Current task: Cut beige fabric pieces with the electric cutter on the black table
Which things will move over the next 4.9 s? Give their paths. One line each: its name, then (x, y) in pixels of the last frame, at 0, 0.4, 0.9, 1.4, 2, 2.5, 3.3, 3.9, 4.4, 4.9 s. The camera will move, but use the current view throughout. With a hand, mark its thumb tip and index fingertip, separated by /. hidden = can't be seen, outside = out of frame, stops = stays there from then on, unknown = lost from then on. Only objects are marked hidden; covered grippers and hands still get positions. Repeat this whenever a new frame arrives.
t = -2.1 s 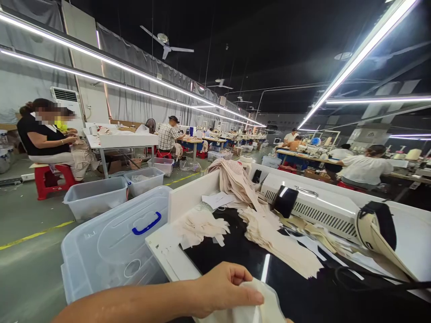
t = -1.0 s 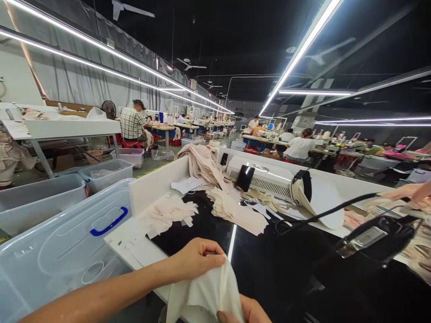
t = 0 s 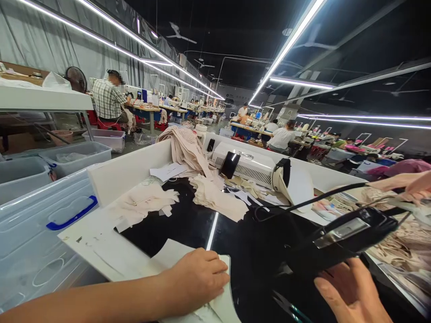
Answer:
beige fabric piece: (195, 280) (192, 274) (189, 271) (186, 270) (184, 270) (183, 270) (184, 269) (184, 269) (191, 259) (178, 252)
black electric cutter: (340, 240) (312, 225) (280, 217) (281, 217) (282, 219) (285, 218) (277, 218) (273, 217) (305, 240) (309, 259)
left hand: (224, 288)/(225, 284) (231, 289)/(228, 281) (234, 289)/(231, 277) (231, 282)/(230, 278) (229, 289)/(225, 280) (228, 283)/(224, 279) (228, 282)/(225, 282) (229, 283)/(226, 280) (202, 249)/(209, 245) (222, 309)/(226, 298)
right hand: (314, 270)/(330, 248) (281, 223)/(300, 213) (268, 217)/(276, 210) (268, 221)/(272, 210) (266, 222)/(272, 213) (272, 220)/(277, 211) (261, 219)/(268, 212) (256, 217)/(263, 212) (275, 235)/(286, 228) (273, 254)/(284, 241)

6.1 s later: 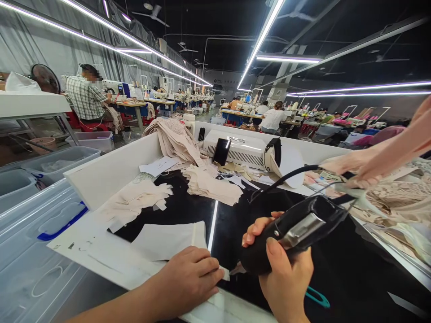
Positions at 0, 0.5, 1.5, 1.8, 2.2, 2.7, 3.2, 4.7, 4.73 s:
beige fabric piece: (175, 244) (174, 243) (179, 242) (179, 242) (179, 243) (178, 242) (179, 242) (179, 270) (180, 270)
black electric cutter: (294, 233) (294, 238) (274, 221) (271, 222) (284, 227) (278, 230) (294, 233) (271, 210) (270, 210)
left hand: (220, 285)/(224, 274) (216, 280)/(221, 272) (212, 278)/(214, 270) (213, 278)/(215, 270) (210, 277)/(214, 271) (210, 277)/(215, 271) (210, 279)/(215, 272) (211, 266)/(227, 248) (211, 266)/(226, 249)
right hand: (263, 231)/(272, 218) (261, 238)/(271, 224) (247, 217)/(261, 209) (243, 218)/(257, 209) (256, 224)/(270, 214) (251, 227)/(262, 215) (258, 230)/(272, 218) (250, 208)/(259, 209) (249, 208)/(258, 208)

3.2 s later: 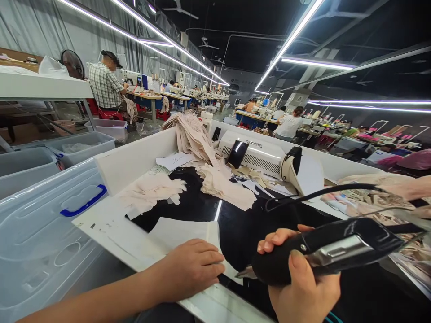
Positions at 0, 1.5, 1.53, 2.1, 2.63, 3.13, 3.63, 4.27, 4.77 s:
beige fabric piece: (190, 238) (190, 265) (190, 265) (189, 265) (188, 268) (182, 271) (204, 261) (203, 266) (203, 268)
black electric cutter: (327, 250) (297, 222) (296, 221) (281, 219) (279, 227) (274, 230) (298, 230) (307, 247) (309, 241)
left hand: (219, 279)/(224, 273) (221, 267)/(239, 252) (221, 267)/(237, 252) (212, 261)/(227, 253) (213, 266)/(238, 253) (213, 272)/(236, 249) (202, 264)/(209, 270) (210, 245)/(214, 245) (210, 253)/(214, 247)
right hand: (285, 241)/(299, 230) (273, 216)/(282, 218) (273, 216)/(281, 217) (258, 216)/(267, 212) (255, 224)/(265, 216) (250, 227)/(262, 216) (269, 225)/(276, 218) (275, 240)/(285, 228) (276, 228)/(287, 218)

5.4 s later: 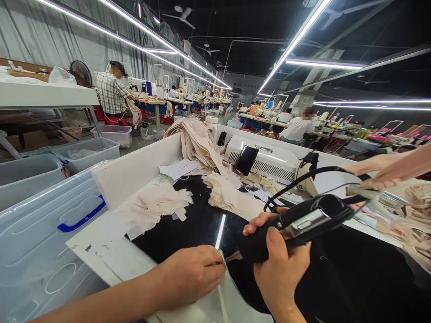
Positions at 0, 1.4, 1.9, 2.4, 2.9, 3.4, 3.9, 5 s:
beige fabric piece: (214, 301) (214, 304) (220, 305) (220, 307) (224, 303) (203, 279) (203, 280) (203, 289)
black electric cutter: (296, 228) (323, 244) (326, 253) (334, 259) (365, 278) (385, 304) (374, 292) (345, 264)
left hand: (223, 279)/(226, 276) (222, 283)/(226, 276) (227, 297)/(231, 290) (222, 294)/(230, 294) (226, 298)/(233, 293) (238, 314)/(242, 313) (234, 310)/(243, 316) (234, 297)/(244, 289)
right hand: (265, 222)/(279, 215) (282, 236)/(299, 228) (287, 245)/(301, 235) (289, 248)/(304, 238) (309, 260)/(324, 249) (321, 283)/(339, 269) (318, 277)/(331, 261) (299, 253)/(317, 240)

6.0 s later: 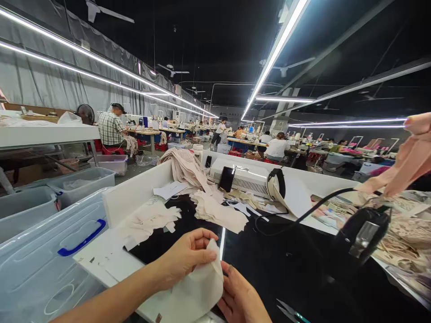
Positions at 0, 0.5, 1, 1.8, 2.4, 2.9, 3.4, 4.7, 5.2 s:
beige fabric piece: (195, 289) (205, 283) (197, 244) (222, 209) (219, 212) (217, 210) (213, 206) (218, 211) (218, 211)
beige fabric piece: hidden hidden hidden hidden hidden hidden hidden (155, 221) (183, 264)
left hand: (221, 255)/(217, 242) (213, 254)/(214, 269) (205, 208)/(199, 224) (212, 197)/(208, 195) unknown
right hand: (229, 264)/(214, 266) (211, 248)/(209, 244) (202, 243)/(200, 240) (238, 206)/(241, 206) (233, 206)/(236, 204) (231, 207)/(234, 205) (225, 208)/(222, 201) unknown

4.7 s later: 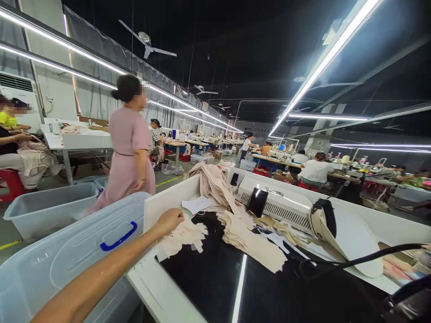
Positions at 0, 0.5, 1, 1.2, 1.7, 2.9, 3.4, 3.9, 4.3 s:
black electric cutter: (411, 305) (411, 305) (411, 305) (411, 305) (411, 305) (411, 305) (411, 305) (401, 309) (395, 311)
beige fabric piece: (181, 233) (215, 293) outside outside outside (206, 277) (218, 283) (223, 289) (222, 288)
left hand: (188, 218)/(186, 213) (225, 264)/(225, 272) unknown

